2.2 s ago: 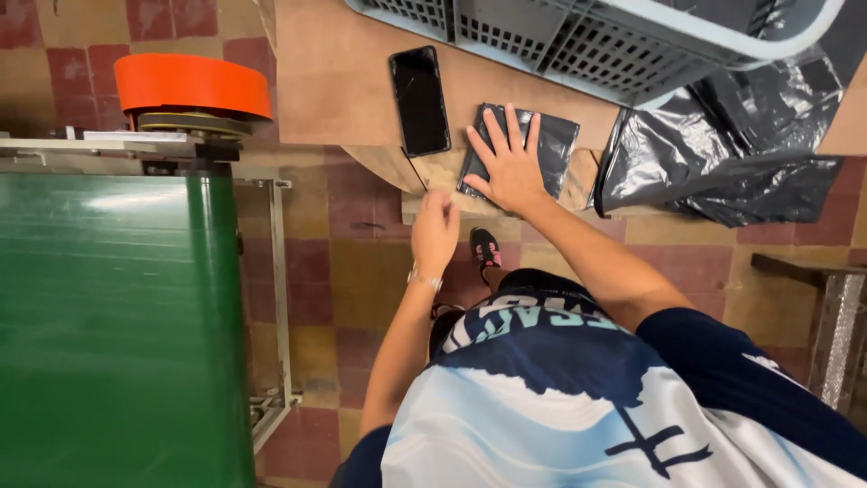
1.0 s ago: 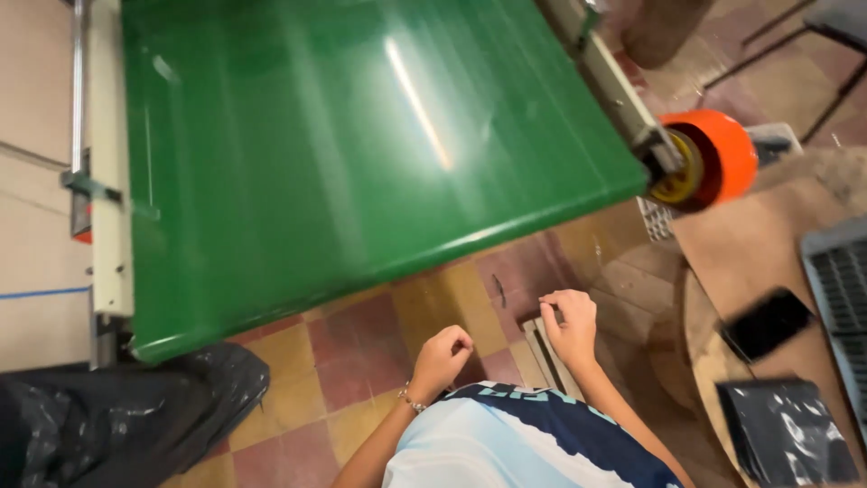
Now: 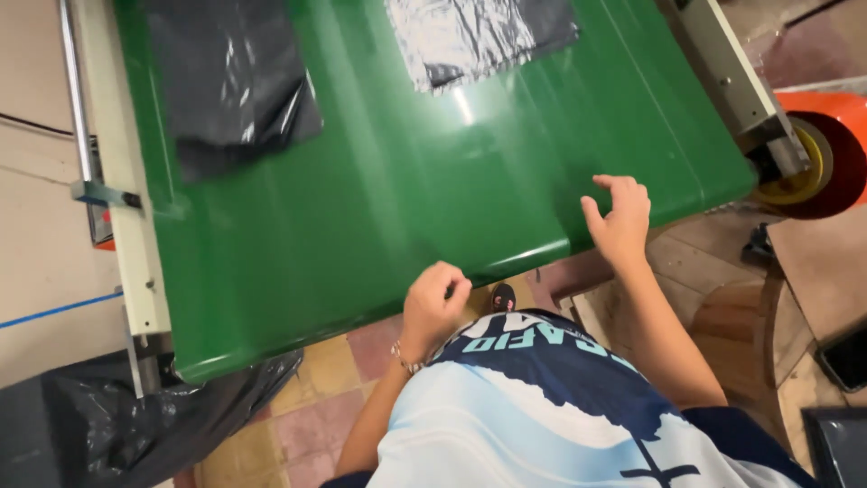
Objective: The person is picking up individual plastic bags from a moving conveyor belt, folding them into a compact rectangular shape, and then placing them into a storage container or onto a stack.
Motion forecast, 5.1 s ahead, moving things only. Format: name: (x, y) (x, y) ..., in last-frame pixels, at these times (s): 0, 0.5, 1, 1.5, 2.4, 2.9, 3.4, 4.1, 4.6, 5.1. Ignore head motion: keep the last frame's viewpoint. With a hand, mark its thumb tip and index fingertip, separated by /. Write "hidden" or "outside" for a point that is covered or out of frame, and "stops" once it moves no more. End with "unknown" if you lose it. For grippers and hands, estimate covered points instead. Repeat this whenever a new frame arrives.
black plastic bag: (481, 30) (538, 122) (543, 143) (533, 133) (522, 129) (520, 129) (513, 119) (510, 107) (517, 98) (514, 82)
left hand: (467, 279)/(462, 288) (470, 185)/(461, 176) (446, 97)/(432, 107) (435, 89)/(417, 91) (424, 81)/(418, 89) (414, 76)/(412, 81) (408, 72)/(408, 62) (513, 195)/(514, 143) (488, 213)/(499, 206) (446, 94)/(440, 97)
right hand: (586, 200)/(595, 182) (506, 253)/(517, 213) (490, 233)/(507, 222) (490, 215)/(496, 222) (496, 218)/(489, 227) (489, 226)/(494, 231) (520, 215)/(514, 215) (609, 186)/(629, 190) (631, 138)/(635, 127) (601, 79)/(615, 78)

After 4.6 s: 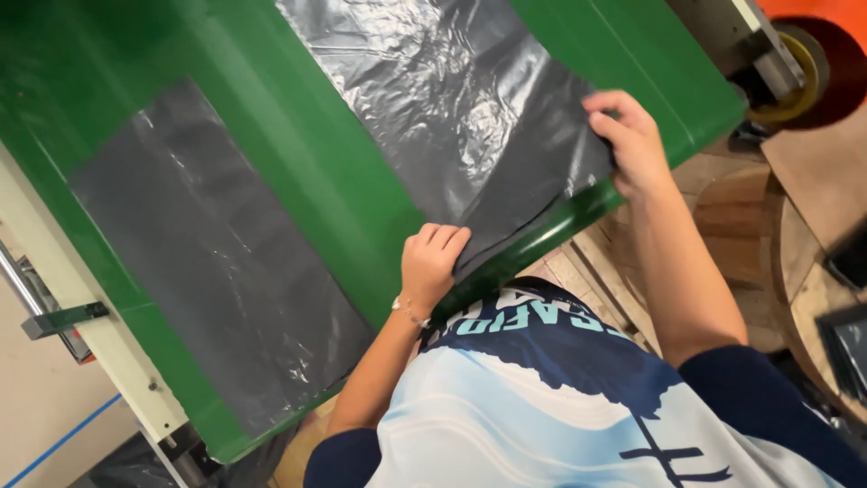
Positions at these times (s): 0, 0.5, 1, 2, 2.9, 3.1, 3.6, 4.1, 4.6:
black plastic bag: (454, 115) (446, 89) (438, 72) (443, 107) (458, 121) (482, 140) (496, 134) (485, 136) (485, 136)
black plastic bag: (217, 258) (217, 258) (217, 258) (217, 258) (217, 258) (217, 258) (217, 258) (217, 258) (243, 316)
left hand: (458, 244)/(468, 234) (374, 124)/(369, 127) (350, 51)/(317, 40) (374, 132)/(346, 115) (441, 194)/(433, 191) (461, 165)/(460, 181) (443, 117)/(428, 130) (411, 317)/(365, 283) (322, 360)/(308, 352)
right hand: (591, 120)/(593, 106) (543, 50)/(558, 47) outside (522, 124)/(513, 90) (450, 196)/(431, 171) (480, 199)/(477, 201) (527, 143)/(522, 137) (439, 276)/(408, 238) (323, 347)/(306, 322)

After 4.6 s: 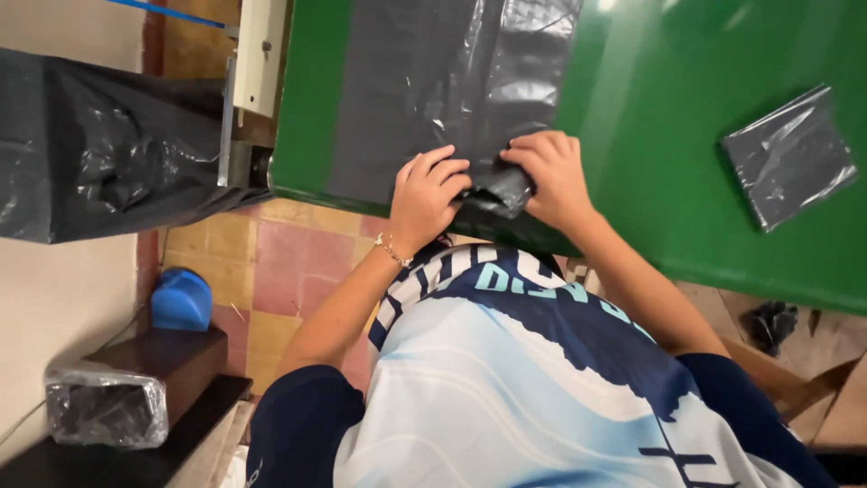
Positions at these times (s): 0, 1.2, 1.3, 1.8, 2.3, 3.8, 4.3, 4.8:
black plastic bag: (454, 88) (449, 90) (445, 87) (459, 62) (479, 22) (463, 36) (469, 33) (489, 96)
left hand: (461, 198)/(467, 181) (484, 228)/(496, 179) (482, 205)/(490, 182) (360, 170)/(379, 158) (365, 148)/(376, 132) outside (404, 81)/(398, 52) (474, 95)/(458, 119)
right hand: (499, 192)/(503, 155) (554, 189)/(570, 146) (555, 194)/(573, 139) (518, 164)/(503, 167) (550, 180)/(551, 171) (545, 32)/(545, 28) (538, 87)/(539, 76) (453, 152)/(452, 138)

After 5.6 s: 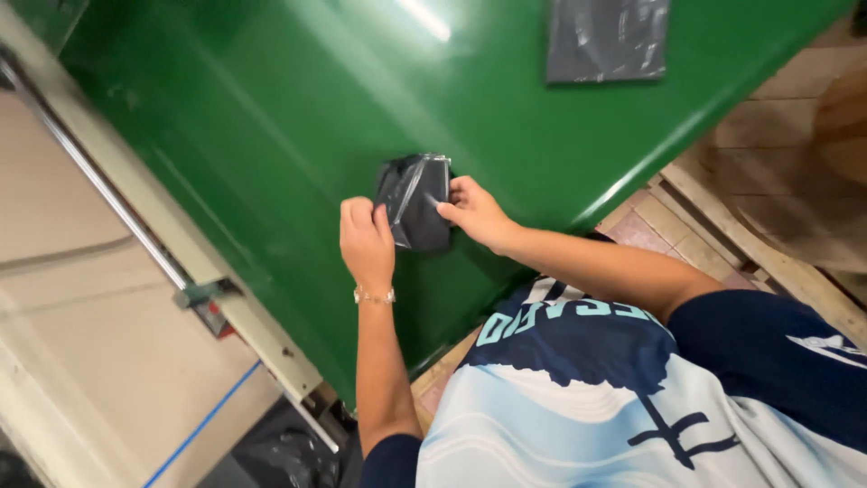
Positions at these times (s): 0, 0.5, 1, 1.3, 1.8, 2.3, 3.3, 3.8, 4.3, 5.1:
black plastic bag: (415, 203) (627, 15) (630, 12) outside outside outside outside outside outside hidden
black plastic bag: hidden hidden hidden hidden hidden hidden (695, 19) (657, 38) (624, 16) outside
left hand: (380, 204)/(373, 206) (558, 25)/(544, 41) (576, 18)/(548, 25) (698, 46)/(707, 22) outside outside outside (684, 170)/(680, 138) (614, 159)/(635, 168) (650, 167)/(646, 164)
right hand: (439, 202)/(445, 188) (650, 23)/outside (642, 30)/outside (748, 17)/outside outside outside outside outside (753, 8)/outside outside

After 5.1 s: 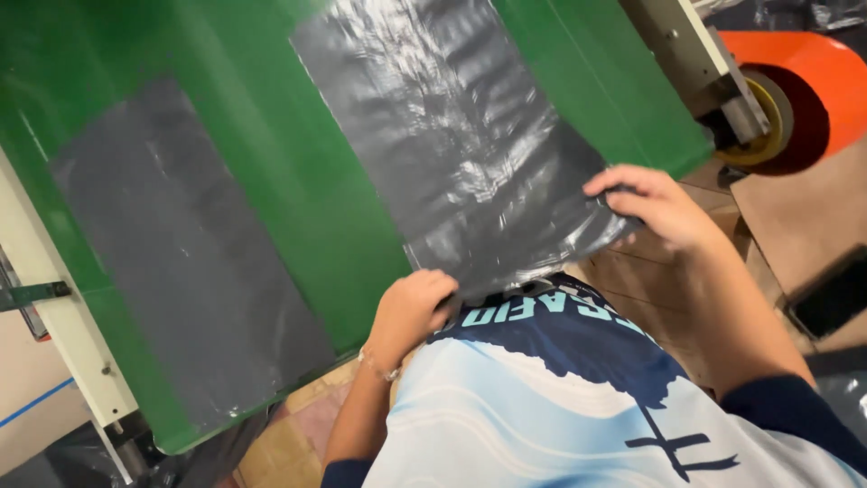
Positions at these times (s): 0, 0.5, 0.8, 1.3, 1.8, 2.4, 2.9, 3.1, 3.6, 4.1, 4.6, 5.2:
black plastic bag: (454, 142) (438, 99) (436, 100) (424, 90) (437, 132) (441, 135) (468, 134) (480, 137) (494, 123) (479, 130) stops
black plastic bag: (190, 258) (190, 258) (190, 258) (190, 258) (190, 258) (190, 258) (190, 258) (190, 258) (190, 258) (190, 258) (234, 272) (244, 279)
left hand: (455, 296)/(450, 294) (339, 89)/(336, 99) (345, 75)/(336, 85) (365, 90)/(402, 91) (345, 158)/(346, 152) (443, 193)/(403, 144) (449, 209)/(441, 210) (435, 126)/(457, 163) (456, 119)/(430, 122) (361, 322)/(303, 297) (298, 352)/(275, 338) (303, 364)/(274, 348)
right hand: (608, 199)/(587, 184) outside/(495, 29) (460, 9)/outside (457, 2)/outside (533, 126)/(519, 125) (454, 134)/(461, 73) (446, 219)/(433, 200) (489, 198)/(484, 202) (535, 145)/(522, 147) (363, 295)/(349, 284) (279, 330)/(262, 315) (294, 326)/(277, 297)

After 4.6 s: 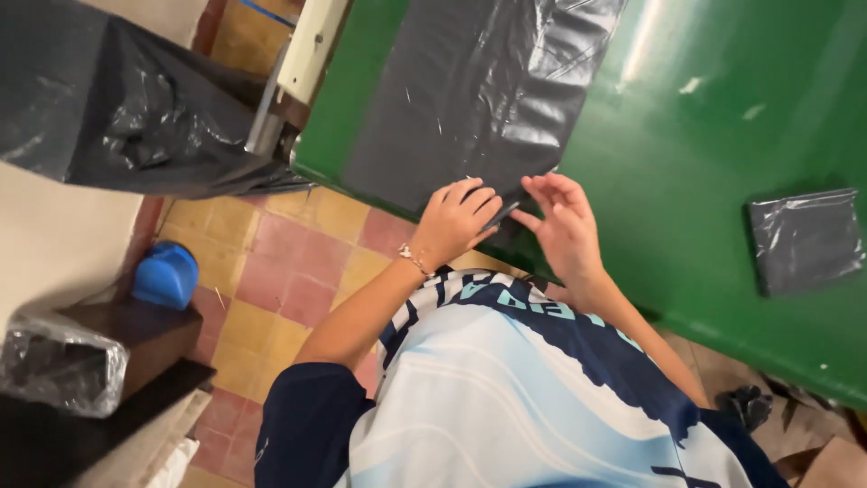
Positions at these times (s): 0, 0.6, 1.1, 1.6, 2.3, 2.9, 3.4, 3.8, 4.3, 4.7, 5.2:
black plastic bag: (481, 102) (475, 111) (482, 89) outside outside (505, 22) (516, 26) (534, 85) (529, 79) (657, 164) (766, 232)
left hand: (497, 228)/(499, 199) (479, 236)/(488, 204) (430, 220)/(440, 178) outside outside outside (453, 45)/(446, 45) (510, 13)/(504, 62) (540, 44)/(522, 23) (692, 154)/(680, 125) (821, 207)/(794, 189)
right hand: (552, 210)/(548, 182) (542, 214)/(559, 179) (514, 178)/(512, 180) outside outside (578, 50)/(575, 41) (497, 84)/(497, 24) (522, 133)/(516, 121) (545, 111)/(548, 107) (682, 178)/(715, 182) (832, 274)/outside

